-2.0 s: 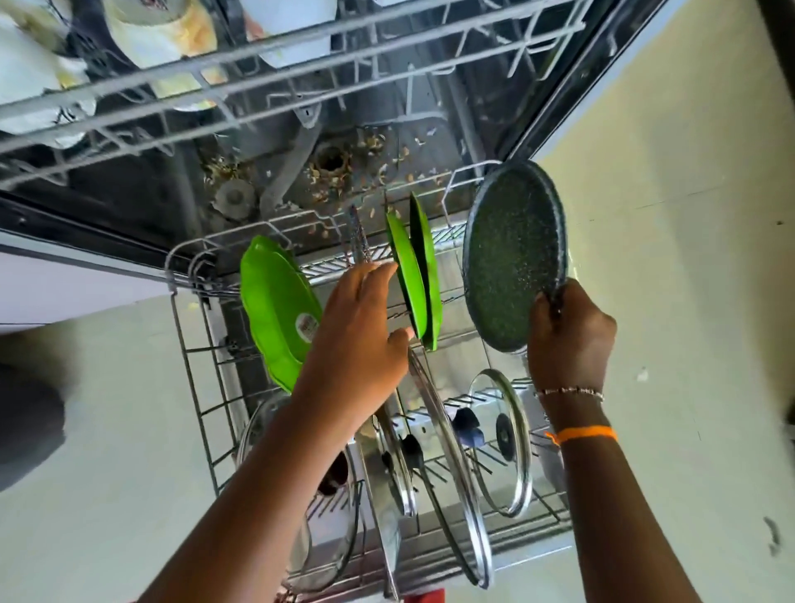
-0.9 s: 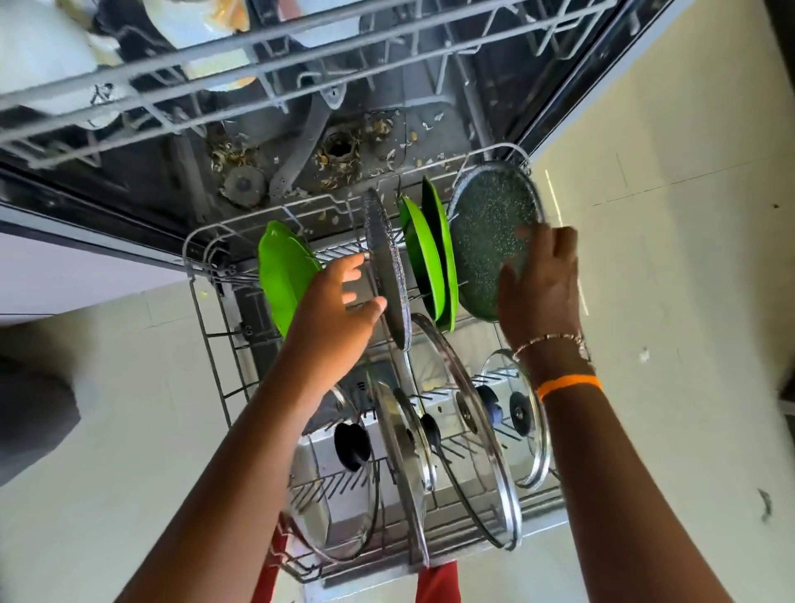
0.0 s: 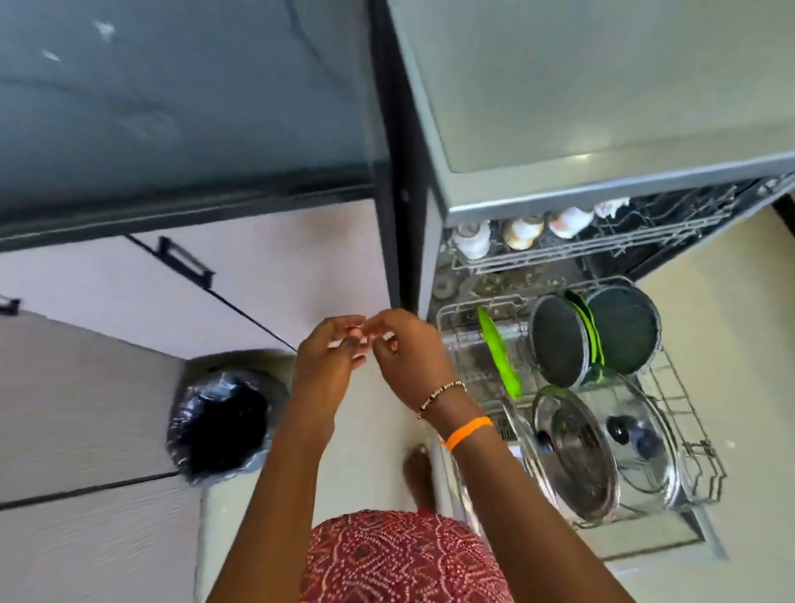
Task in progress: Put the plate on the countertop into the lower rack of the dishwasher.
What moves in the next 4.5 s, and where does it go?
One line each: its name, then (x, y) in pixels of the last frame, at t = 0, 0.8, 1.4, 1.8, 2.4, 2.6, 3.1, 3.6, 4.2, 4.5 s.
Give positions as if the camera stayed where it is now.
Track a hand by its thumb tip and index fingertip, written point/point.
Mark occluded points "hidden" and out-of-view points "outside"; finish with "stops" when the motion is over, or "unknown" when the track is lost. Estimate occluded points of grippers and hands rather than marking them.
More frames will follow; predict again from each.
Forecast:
left hand: (357, 336)/(368, 321) outside outside outside outside outside outside outside unknown
right hand: (375, 336)/(364, 332) outside outside outside outside outside outside outside outside outside

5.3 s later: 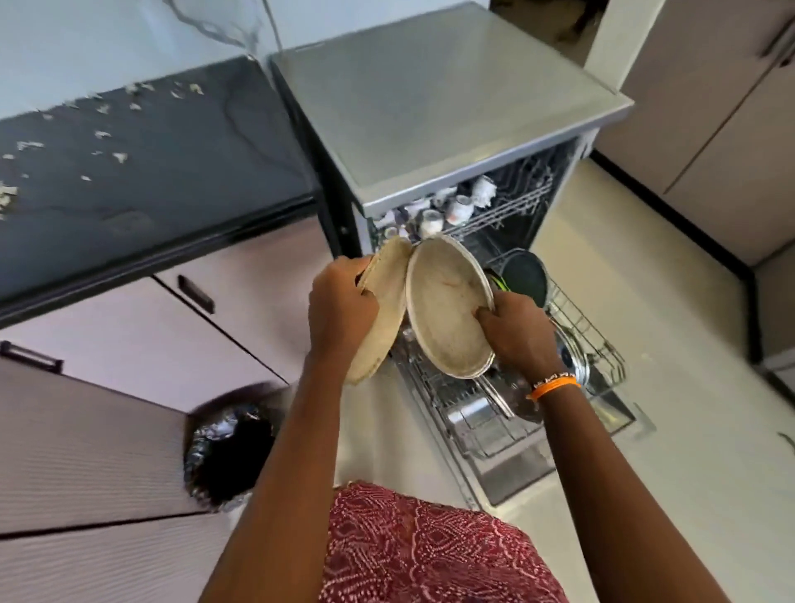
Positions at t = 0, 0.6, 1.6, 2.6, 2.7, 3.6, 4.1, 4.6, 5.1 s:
off-white round plate: (450, 307) (524, 297) (467, 305) (450, 312) stops
tan speckled round plate: (379, 308) (440, 325) (437, 323) (432, 326) (427, 324) (430, 315) (426, 326) stops
left hand: (360, 290)/(372, 259) (440, 287)/(434, 272) (437, 309)/(425, 300) (419, 314)/(432, 309) (414, 314)/(426, 309) (403, 343)/(408, 333) (400, 355)/(405, 344) (408, 353)/(408, 343) (363, 346)/(365, 334)
right hand: (482, 304)/(481, 304) (544, 293)/(547, 296) (474, 309)/(478, 306) (445, 325)/(439, 321) (442, 331)/(435, 323) (438, 320)/(436, 308) (414, 321)/(420, 308) (423, 327)/(424, 325) (376, 341)/(369, 342)

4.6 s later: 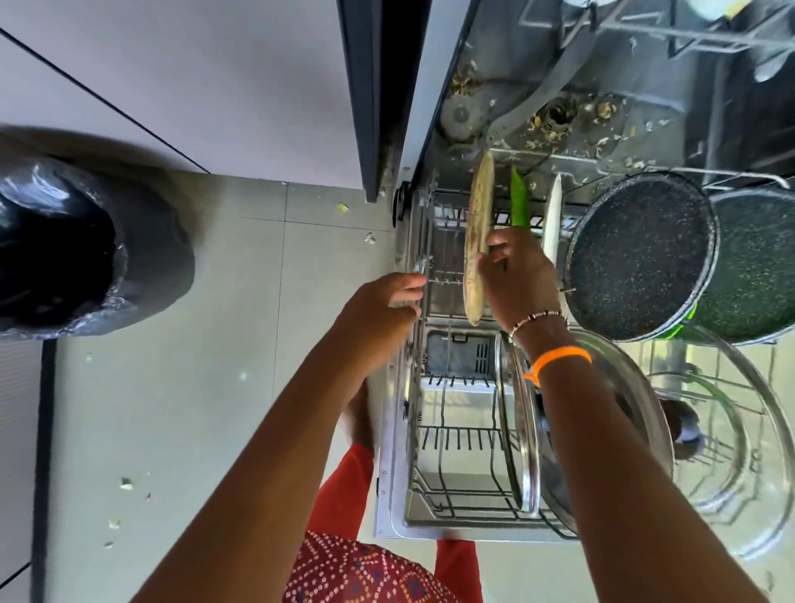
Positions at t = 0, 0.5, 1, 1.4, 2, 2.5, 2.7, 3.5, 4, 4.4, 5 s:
left hand: (412, 303)/(427, 273) (279, 263)/(305, 226) unknown
right hand: (482, 250)/(486, 242) (334, 260)/(315, 250) unknown

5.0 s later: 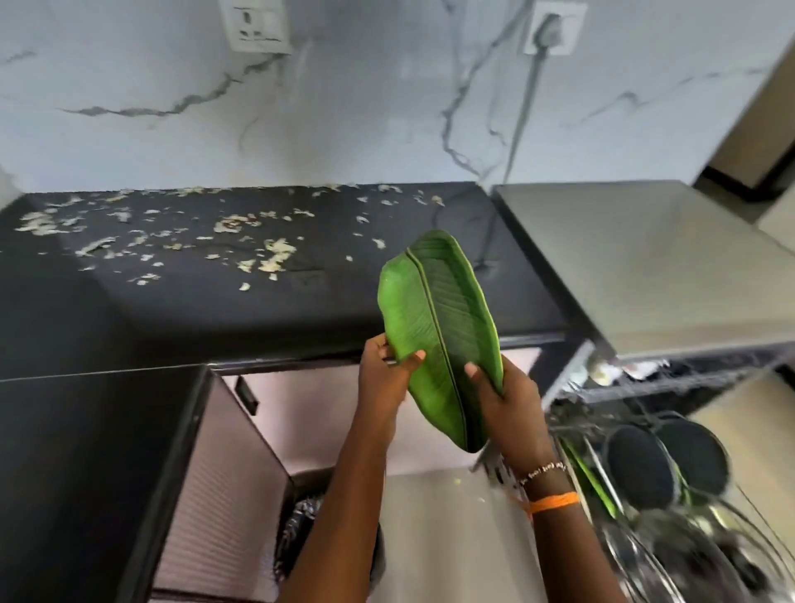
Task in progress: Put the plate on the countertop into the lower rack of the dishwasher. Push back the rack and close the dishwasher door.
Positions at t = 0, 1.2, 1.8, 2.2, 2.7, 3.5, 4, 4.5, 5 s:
dark green speckled plate: (693, 458) (693, 458) (693, 458) (693, 458) (693, 458) (693, 458) (693, 458) (693, 458) (667, 404)
dark grey speckled plate: (640, 466) (640, 466) (640, 466) (640, 466) (640, 466) (640, 466) (640, 466) (640, 466) (630, 418)
off-white round plate: (602, 472) (602, 472) (602, 472) (602, 472) (602, 472) (602, 472) (602, 472) (602, 472) (594, 420)
tan speckled round plate: (570, 472) (570, 472) (570, 472) (570, 472) (570, 472) (570, 472) (570, 472) (570, 472) (571, 422)
green leaf-shaped plate: (440, 338) outside outside (749, 469) (712, 459) (711, 495) (711, 495) (711, 495) (676, 432)
lower wire dishwasher rack: (665, 516) (665, 516) (665, 516) (665, 516) (665, 516) (665, 516) (665, 516) (678, 527) (652, 466)
left hand: (421, 353)/(400, 335) outside outside/(791, 497) (760, 493)/(749, 485) (748, 498)/(734, 490) outside outside outside (631, 551)/(630, 545)
right hand: (463, 362)/(463, 361) outside outside (777, 493)/(770, 485) (735, 479)/(726, 464) outside/(788, 581) outside outside (724, 553)/(721, 551)

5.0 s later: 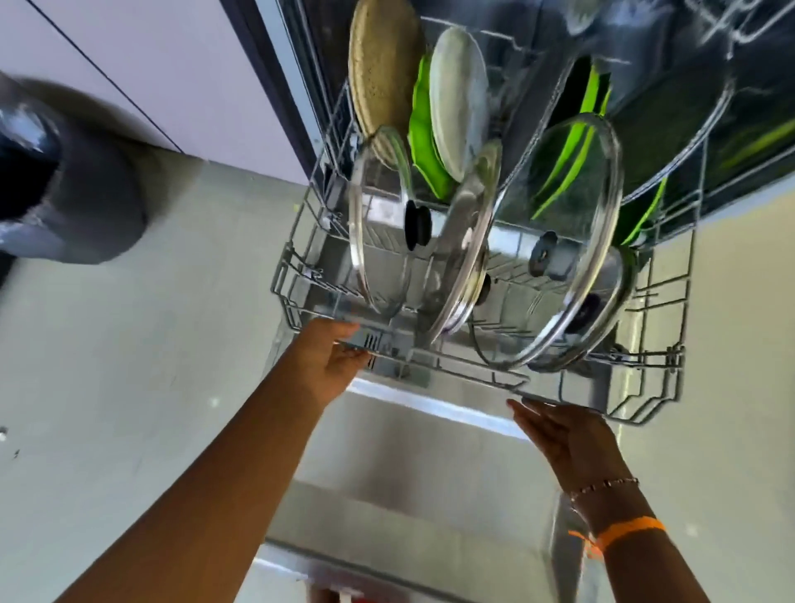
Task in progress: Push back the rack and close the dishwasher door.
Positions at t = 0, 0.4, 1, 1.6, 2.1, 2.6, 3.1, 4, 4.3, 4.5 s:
dark green speckled plate: (665, 124) (664, 49) hidden hidden hidden hidden hidden hidden hidden hidden
dark grey speckled plate: (537, 118) (544, 40) hidden hidden hidden hidden hidden hidden hidden hidden
off-white round plate: (458, 102) (483, 27) hidden hidden hidden hidden hidden hidden hidden hidden
tan speckled round plate: (385, 72) outside hidden hidden hidden hidden hidden hidden hidden hidden
green leaf-shaped plate: (643, 211) (654, 105) hidden hidden hidden hidden hidden hidden hidden hidden
lower wire dishwasher rack: (497, 218) (519, 114) (537, 60) (512, 187) (512, 187) (512, 187) (512, 187) hidden hidden hidden
stainless steel dishwasher door: (447, 404) (447, 404) (447, 404) (447, 404) (447, 404) (439, 413) (472, 490) outside outside outside
left hand: (359, 331)/(360, 323) (389, 214)/(395, 212) (423, 151)/(430, 134) (397, 364)/(406, 358) (314, 583)/(328, 557) outside/(294, 575) outside unknown
right hand: (534, 409)/(520, 401) (560, 280)/(556, 276) (590, 187)/(578, 178) (492, 387)/(480, 380) outside outside/(412, 595) outside unknown

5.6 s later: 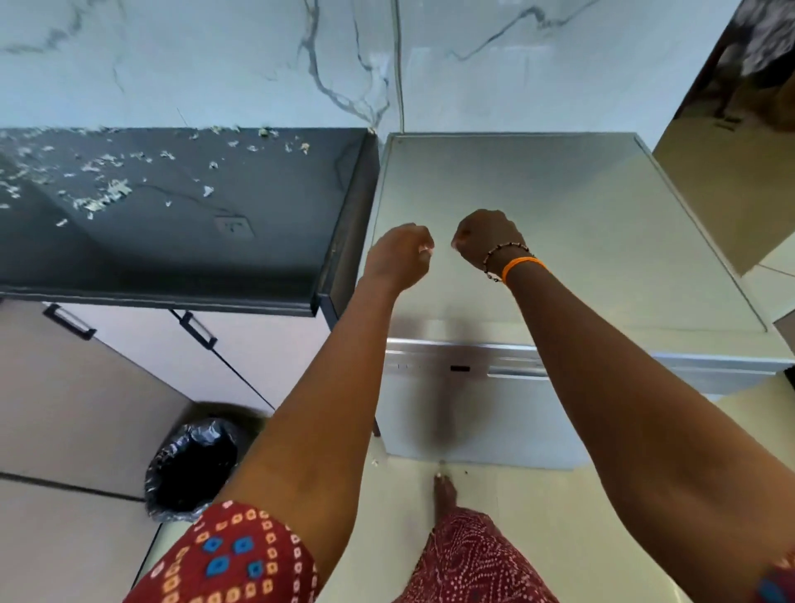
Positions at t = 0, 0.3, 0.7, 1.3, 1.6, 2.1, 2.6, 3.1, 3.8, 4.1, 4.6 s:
left hand: (425, 245)/(431, 243) (400, 161)/(406, 160) (383, 72)/(386, 65) (395, 34)/(395, 12) (375, 68)/(370, 42) (358, 230)/(349, 203) (368, 381)/(362, 316) (363, 361)/(364, 324) (362, 399)/(366, 348) (379, 476)/(379, 418) (401, 486)/(400, 433)
right hand: (459, 238)/(456, 240) (435, 164)/(429, 169) (434, 64)/(430, 64) (426, 10)/(426, 8) (396, 65)/(390, 62) (384, 257)/(397, 231) (395, 369)/(401, 311) (408, 358)/(405, 319) (414, 397)/(412, 346) (424, 473)/(433, 424) (433, 478)/(447, 431)

